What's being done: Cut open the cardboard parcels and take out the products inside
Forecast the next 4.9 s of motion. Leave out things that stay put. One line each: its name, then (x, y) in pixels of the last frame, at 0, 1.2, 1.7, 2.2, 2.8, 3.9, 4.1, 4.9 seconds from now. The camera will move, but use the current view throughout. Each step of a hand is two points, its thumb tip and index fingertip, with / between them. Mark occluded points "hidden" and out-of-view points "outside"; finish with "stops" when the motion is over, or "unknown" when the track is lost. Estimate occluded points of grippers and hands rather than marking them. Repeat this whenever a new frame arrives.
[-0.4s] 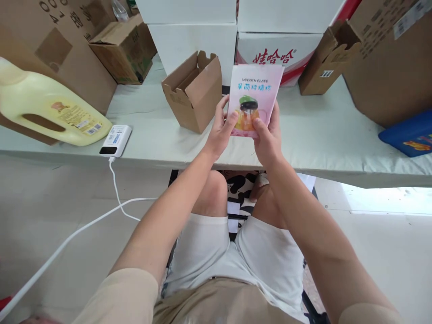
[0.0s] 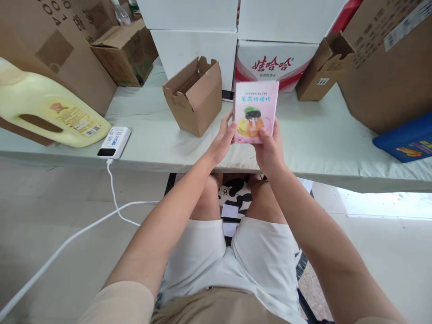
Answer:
pink product box: (255, 112) (314, 93) (309, 83) (309, 83) (309, 83) (309, 83) hidden hidden
open empty cardboard box: (194, 96) (194, 96) (194, 96) (194, 96) (210, 103) (269, 106) (326, 97) (323, 74)
left hand: (237, 120)/(237, 112) (228, 154)/(230, 147) (230, 153)/(230, 147) (219, 137)/(220, 135) (213, 120)/(195, 101) (251, 152)/(259, 147) (233, 147)/(234, 145) (228, 156)/(232, 149)
right hand: (259, 128)/(264, 111) (328, 93)/(322, 99) (285, 134)/(287, 125) (281, 149)/(280, 146) (281, 149)/(281, 147) (261, 143)/(303, 120) (295, 135)/(355, 123) (299, 96)/(341, 88)

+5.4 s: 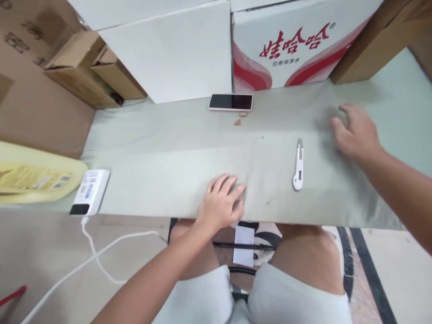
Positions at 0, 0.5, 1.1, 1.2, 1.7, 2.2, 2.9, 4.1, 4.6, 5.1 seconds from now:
long cardboard parcel taped across the middle: (120, 74) (120, 74) (120, 74) (120, 74) (110, 71) (117, 76) (200, 170) (243, 176) (245, 188) (243, 188)
white utility knife: (298, 165) (298, 165) (298, 165) (298, 165) hidden hidden hidden (308, 136) (304, 143) (296, 159)
left hand: (239, 202)/(243, 188) (241, 204)/(245, 189) (206, 187)/(197, 194) (193, 179)/(175, 186) (161, 161)/(147, 175) (155, 164)/(142, 179) (124, 155)/(134, 142) (203, 181)/(192, 166) (205, 192)/(202, 172) (201, 190)/(203, 173)
right hand: (328, 124)/(328, 114) (307, 184)/(308, 178) (292, 179)/(298, 176) (255, 161)/(259, 158) (108, 95)/(97, 74) (95, 81)/(115, 78) (237, 179)/(234, 148) (308, 153)/(309, 133) unknown

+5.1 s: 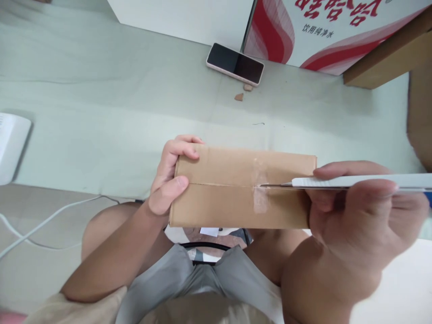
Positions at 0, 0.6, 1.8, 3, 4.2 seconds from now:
white utility knife: (351, 183) (351, 182) (362, 179) (363, 179) (368, 191)
right hand: (386, 177)/(312, 183) (350, 175)/(298, 184) (353, 159)/(319, 182) (324, 166)/(296, 185) (334, 181)/(317, 193)

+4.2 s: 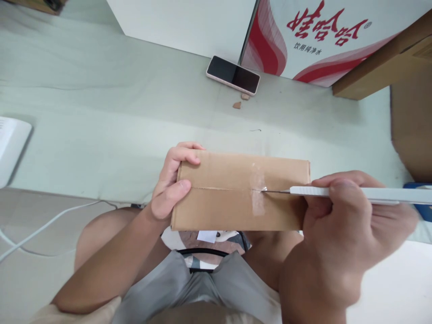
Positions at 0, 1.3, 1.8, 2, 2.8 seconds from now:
long cardboard parcel taped across the middle: (241, 193) (247, 192) (253, 202) (257, 207) (249, 206)
white utility knife: (354, 193) (301, 152) (301, 152) (301, 152) hidden
white and teal product box: hidden (248, 205) (248, 205) (248, 205) (230, 215)
left hand: (194, 185)/(195, 168) (197, 160)/(173, 160) (189, 222)/(218, 207) (168, 238)/(195, 212) (193, 233)/(182, 228)

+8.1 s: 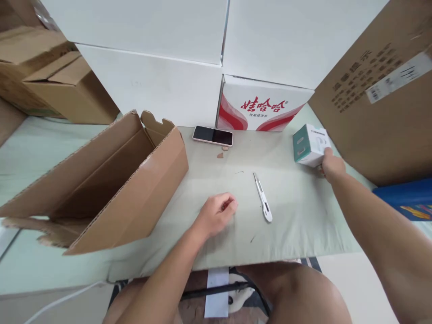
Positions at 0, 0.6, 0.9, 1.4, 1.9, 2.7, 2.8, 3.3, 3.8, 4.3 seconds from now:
long cardboard parcel taped across the middle: (108, 189) (108, 189) (108, 189) (226, 167) (332, 146) (310, 115) stops
white and teal product box: (311, 146) (297, 126) (297, 126) hidden hidden hidden hidden hidden hidden hidden
cardboard parcel taped at one end: (74, 87) (74, 87) (74, 87) (74, 87) (74, 87) (74, 87) (74, 87) (74, 87) (78, 102) (95, 151)
left hand: (237, 202)/(234, 212) (228, 208)/(227, 224) (222, 214)/(220, 232) (217, 232)/(209, 238) (233, 223)/(228, 233) (221, 204)/(219, 213) (219, 207)/(214, 217) (164, 199)/(142, 218) (137, 205)/(114, 220) (51, 206)/(59, 235)
right hand: (324, 147)/(317, 157) (264, 140)/(263, 141) (161, 125)/(169, 114) (275, 170)/(277, 154) (364, 147)/(361, 149) (285, 126)/(271, 136) (267, 131)/(255, 141) (89, 134)/(85, 119) (28, 101)/(58, 84) (102, 186)/(89, 159)

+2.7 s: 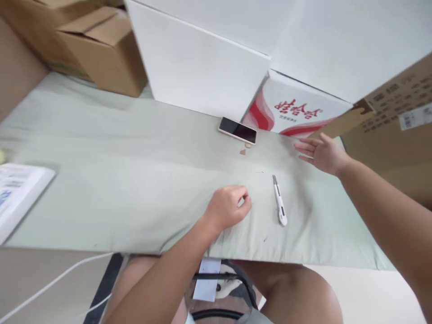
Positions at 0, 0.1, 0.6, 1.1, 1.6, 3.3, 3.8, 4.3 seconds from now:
white utility knife: (279, 202) (279, 202) (279, 202) (279, 202) (279, 202) outside (401, 249) (354, 235)
cardboard parcel taped at one end: (105, 50) (105, 50) (105, 50) (108, 64) (127, 121) (311, 242) (310, 253) (304, 252)
left hand: (245, 199)/(242, 207) (244, 201)/(239, 210) (197, 184)/(176, 198) (169, 185)/(147, 195) (97, 169)/(100, 200) (281, 254)/(266, 223) (286, 270)/(281, 234) (284, 270)/(280, 234)
right hand: (318, 134)/(299, 141) (299, 136)/(284, 144) (123, 102)/(120, 84) (62, 51)/(94, 38) (138, 158)/(129, 129) outside unknown

